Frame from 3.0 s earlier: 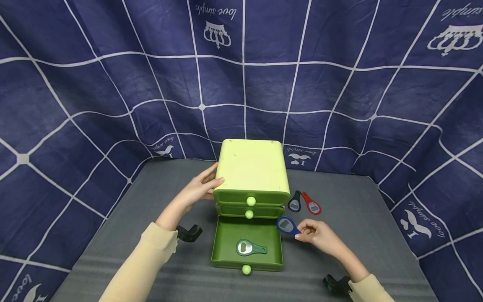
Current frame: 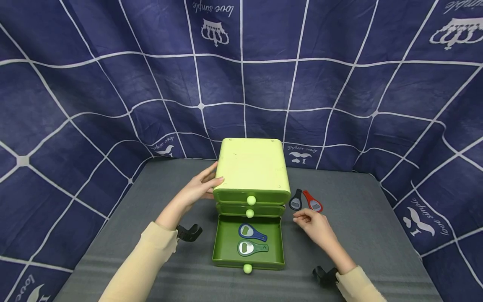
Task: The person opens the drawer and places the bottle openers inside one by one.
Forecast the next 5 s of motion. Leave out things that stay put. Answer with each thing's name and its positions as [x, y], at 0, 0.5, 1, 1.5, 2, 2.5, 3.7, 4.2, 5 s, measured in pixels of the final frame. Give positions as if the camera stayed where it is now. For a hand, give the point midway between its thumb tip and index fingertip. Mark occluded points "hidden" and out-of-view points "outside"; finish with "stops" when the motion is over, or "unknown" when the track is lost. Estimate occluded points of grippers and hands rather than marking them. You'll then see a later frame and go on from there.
red bottle opener: [313, 202] [313, 202] [312, 201] [312, 201] [312, 201] [312, 210] [273, 240] [249, 242] [235, 240]
right hand: [293, 221] [312, 212] [317, 210] [316, 208] [316, 208] [318, 215] [274, 240] [249, 243] [235, 242]

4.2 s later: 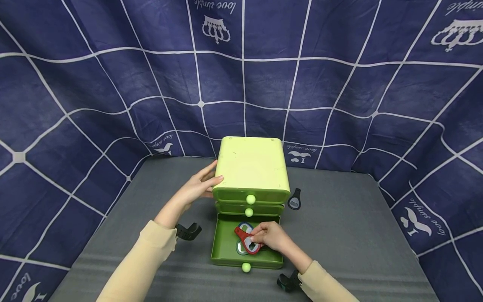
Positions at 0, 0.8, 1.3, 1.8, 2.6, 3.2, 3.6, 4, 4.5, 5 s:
red bottle opener: [248, 241] [234, 239] stops
right hand: [248, 242] [234, 241] [244, 241] [269, 233] [301, 205] [300, 202] [296, 200] [294, 202] [295, 205] [302, 212]

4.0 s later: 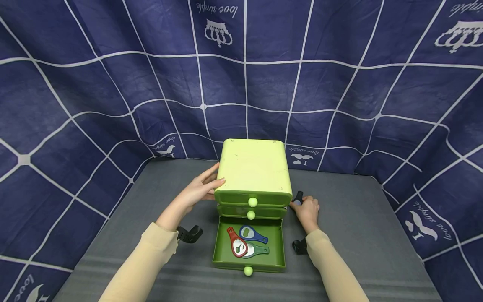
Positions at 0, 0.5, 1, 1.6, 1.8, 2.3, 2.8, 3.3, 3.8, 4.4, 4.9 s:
black bottle opener: [297, 200] [298, 202] [301, 211] [302, 222] [298, 228] [281, 240] [261, 241] [255, 241] stops
right hand: [296, 204] [298, 208] [305, 215] [304, 226] [299, 232] [282, 244] [261, 243] [253, 245] [258, 244] [248, 259] [240, 296]

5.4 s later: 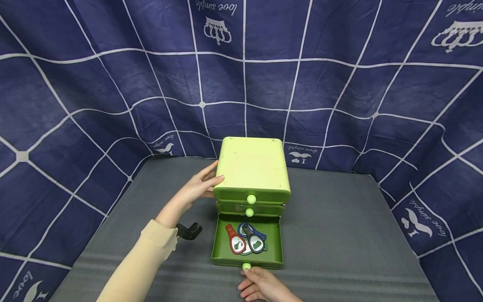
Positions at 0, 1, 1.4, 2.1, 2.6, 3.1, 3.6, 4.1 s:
red bottle opener: [235, 240] [237, 227] [240, 222] hidden hidden hidden hidden hidden
black bottle opener: [254, 239] [255, 226] [256, 222] hidden hidden hidden hidden hidden
green drawer with round knob: [248, 243] [248, 231] [248, 224] [249, 219] stops
right hand: [238, 279] [239, 253] [241, 240] [242, 227] [243, 226] [244, 230] [257, 231] [278, 218]

